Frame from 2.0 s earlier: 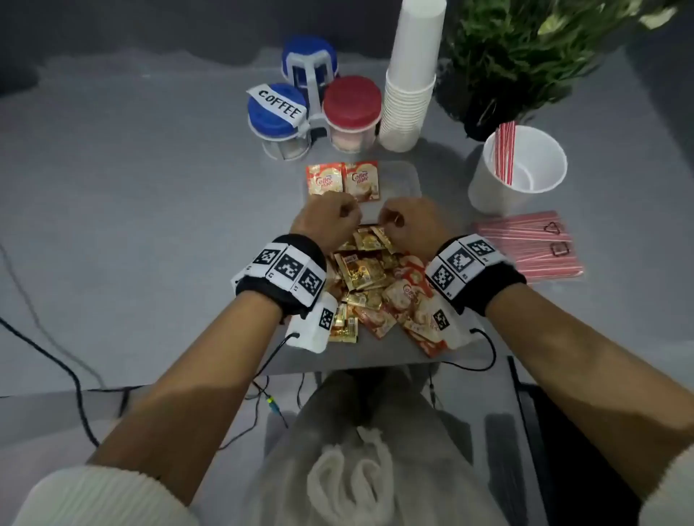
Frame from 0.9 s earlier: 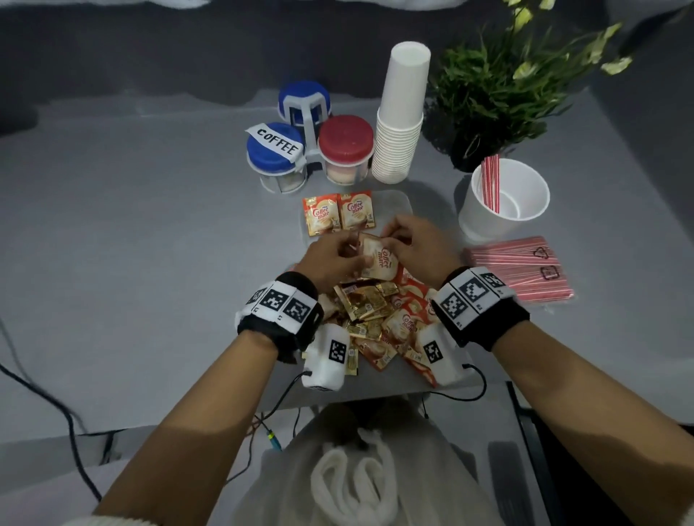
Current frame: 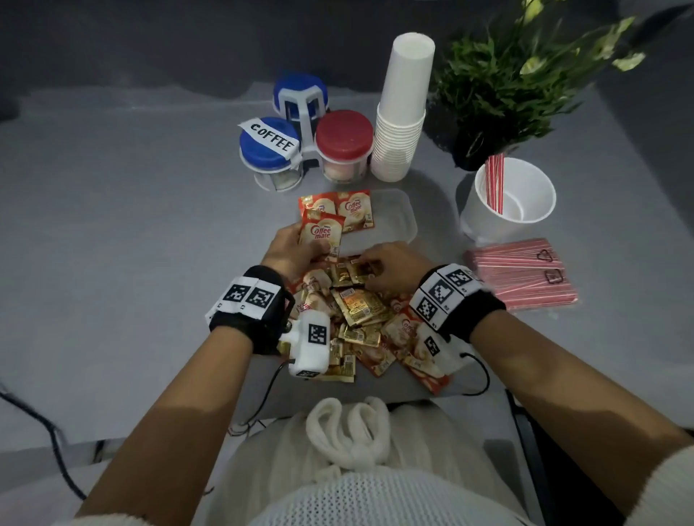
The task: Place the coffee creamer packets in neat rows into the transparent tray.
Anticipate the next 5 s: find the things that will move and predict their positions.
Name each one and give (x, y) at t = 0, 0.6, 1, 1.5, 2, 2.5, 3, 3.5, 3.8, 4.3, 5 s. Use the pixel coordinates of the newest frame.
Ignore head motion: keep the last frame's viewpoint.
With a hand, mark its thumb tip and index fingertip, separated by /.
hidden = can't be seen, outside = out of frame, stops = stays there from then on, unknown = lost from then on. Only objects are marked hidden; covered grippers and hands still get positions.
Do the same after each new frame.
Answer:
orange creamer packet: hidden (359, 260) (366, 249) (341, 247) (325, 242) (335, 240) hidden hidden hidden hidden hidden
orange creamer packet: hidden hidden (355, 279) (355, 279) (360, 293) (365, 225) (342, 199) (314, 165) (311, 181) (302, 168) (309, 179)
left hand: (327, 241)/(328, 233) (323, 238)/(327, 229) (325, 241)/(331, 240) (340, 246)/(339, 242) (324, 242)/(322, 236) (338, 238)/(344, 233) (342, 220)/(348, 219) (329, 193)/(320, 195) (302, 217)/(294, 198) (320, 242)/(301, 207) (327, 242)/(304, 201)
right hand: (367, 281)/(358, 263) (381, 243)/(375, 243) (373, 238)/(369, 241) (360, 241)/(362, 233) (364, 314)/(374, 289) (365, 240)/(366, 235) (354, 227)/(362, 201) (333, 202)/(333, 193) (336, 218)/(336, 208) (332, 209)/(335, 194) (364, 215)/(367, 205)

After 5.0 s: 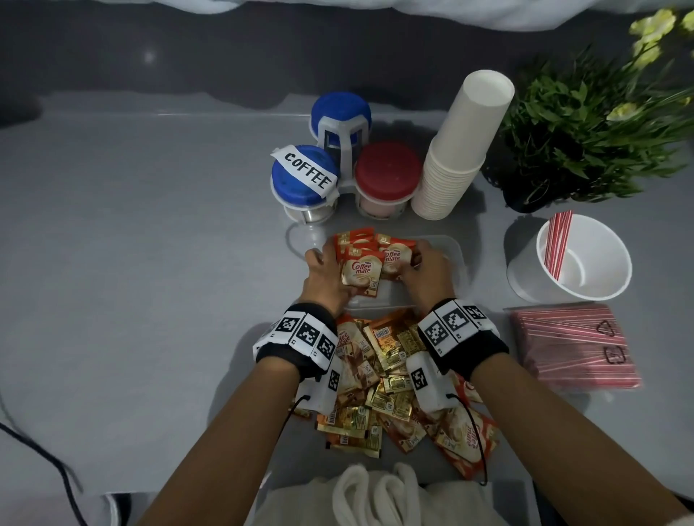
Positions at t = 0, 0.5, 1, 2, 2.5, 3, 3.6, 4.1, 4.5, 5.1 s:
orange creamer packet: (397, 257) (382, 273) (361, 266) (363, 275) (362, 284) stops
orange creamer packet: hidden hidden hidden hidden hidden hidden (364, 321) (294, 319) (283, 323) (321, 302)
orange creamer packet: hidden hidden hidden hidden hidden hidden hidden (321, 372) (328, 371) (350, 301)
left hand: (358, 288)/(335, 238) (352, 279)/(341, 243) (352, 293)/(342, 243) (363, 290)/(336, 225) (353, 305)/(349, 288) (356, 350)/(358, 315) (361, 324)/(354, 315) (296, 326)/(297, 308) (284, 326)/(284, 313) (347, 317)/(339, 293)
right hand: (400, 260)/(405, 246) (388, 270)/(389, 265) (377, 261)/(378, 244) (377, 276)/(375, 241) (384, 315)/(376, 305) (389, 355)/(369, 319) (368, 310)/(369, 287) (327, 335)/(326, 314) (328, 363)/(325, 343) (354, 291)/(357, 278)

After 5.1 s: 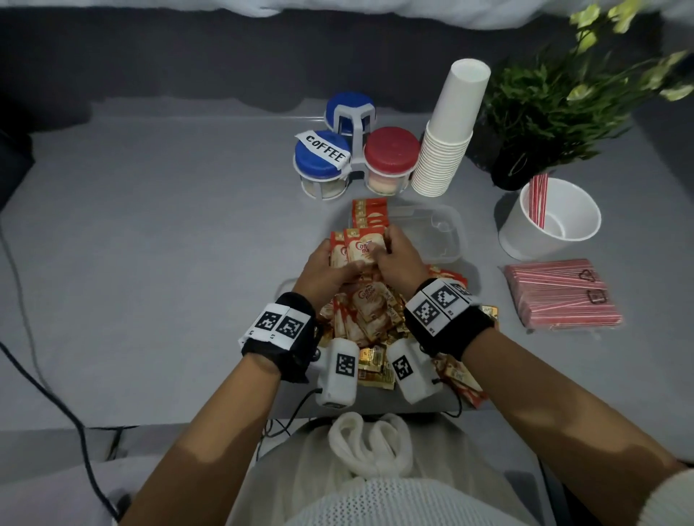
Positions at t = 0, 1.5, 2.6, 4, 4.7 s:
orange creamer packet: (365, 246) (329, 240) hidden hidden hidden
orange creamer packet: hidden (372, 267) (383, 231) (372, 246) (378, 242)
left hand: (362, 260)/(355, 243) (325, 243)/(326, 234) (360, 225)/(353, 212) (371, 249)/(354, 215) (359, 254)/(346, 226)
right hand: (368, 241)/(369, 234) (375, 262)/(380, 261) (387, 230)/(394, 226) (376, 239)/(375, 215) (387, 252)/(385, 244)

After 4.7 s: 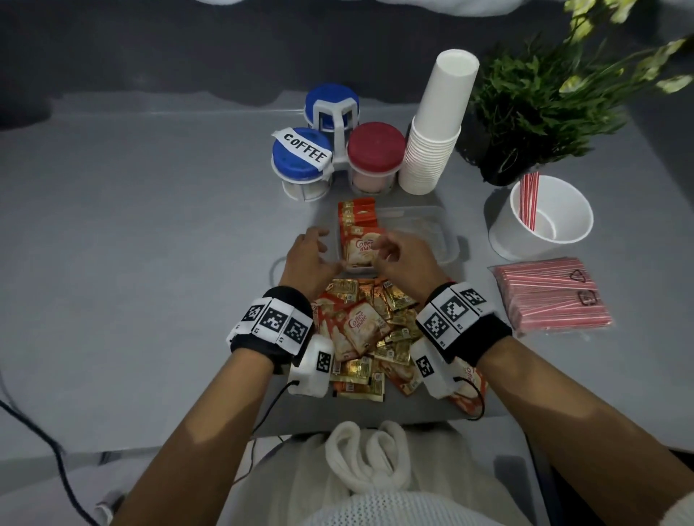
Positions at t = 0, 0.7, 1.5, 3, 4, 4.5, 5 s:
orange creamer packet: (362, 324) (362, 300) (313, 281) hidden hidden hidden hidden
orange creamer packet: hidden (352, 337) (343, 323) (371, 229) (371, 247) (361, 246) (363, 244)
left hand: (344, 262)/(330, 231) (341, 293)/(337, 290) (315, 287)/(313, 273) (357, 234)/(351, 223) (351, 252)/(340, 222) (358, 254)/(336, 212) (357, 253)/(339, 218)
right hand: (373, 259)/(370, 250) (368, 284)/(367, 274) (342, 336)/(353, 287) (377, 230)/(378, 223) (369, 249)/(378, 214) (365, 258)/(368, 209) (356, 248)/(382, 200)

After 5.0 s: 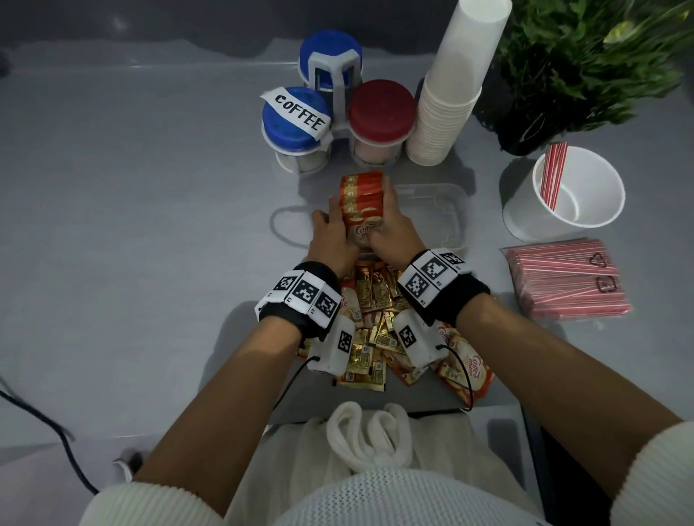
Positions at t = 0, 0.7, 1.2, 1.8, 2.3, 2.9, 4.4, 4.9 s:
orange creamer packet: hidden (340, 304) (333, 302) (317, 271) (277, 275) (289, 272) hidden hidden
orange creamer packet: hidden hidden hidden hidden (315, 286) (331, 273) (293, 265) (349, 221)
orange creamer packet: hidden hidden hidden hidden hidden hidden (357, 273) (381, 235)
left hand: (359, 235)/(339, 194) (330, 242)/(325, 209) (306, 284)/(314, 277) (312, 272)/(311, 261) (275, 272)/(276, 270) (290, 262)/(298, 269) (292, 266)/(292, 258) (351, 222)/(356, 217)
right hand: (358, 229)/(387, 174) (382, 225)/(398, 182) (332, 319)/(333, 271) (331, 250)/(326, 247) (299, 303)/(321, 265) (341, 260)/(341, 260) (350, 277)/(352, 260) (381, 228)/(381, 232)

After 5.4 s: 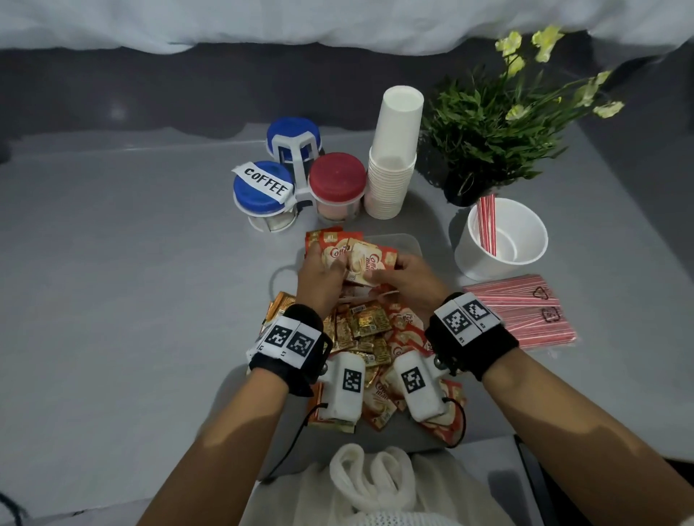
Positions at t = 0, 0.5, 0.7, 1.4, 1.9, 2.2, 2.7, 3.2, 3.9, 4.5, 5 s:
orange creamer packet: (371, 262) (366, 263) (359, 259) (375, 238) (365, 246) (365, 246) (366, 240) stops
orange creamer packet: hidden hidden hidden hidden hidden hidden hidden hidden (350, 305) (276, 317) (271, 315)
left hand: (345, 252)/(339, 239) (361, 247)/(349, 238) (357, 250)/(353, 239) (365, 253)/(320, 215) (354, 264)/(320, 220) (355, 262)/(321, 222) (335, 261)/(306, 233) (344, 333)/(347, 311) (344, 308)/(342, 299) (276, 323)/(278, 311) (268, 318)/(272, 307)
right hand: (364, 275)/(365, 266) (374, 261)/(386, 244) (371, 253)/(379, 242) (389, 240)/(389, 232) (374, 246)/(380, 234) (375, 244)/(385, 233) (374, 258)/(377, 255) (381, 328)/(353, 316) (353, 294)/(350, 291) (320, 348)/(313, 325) (325, 345)/(312, 322)

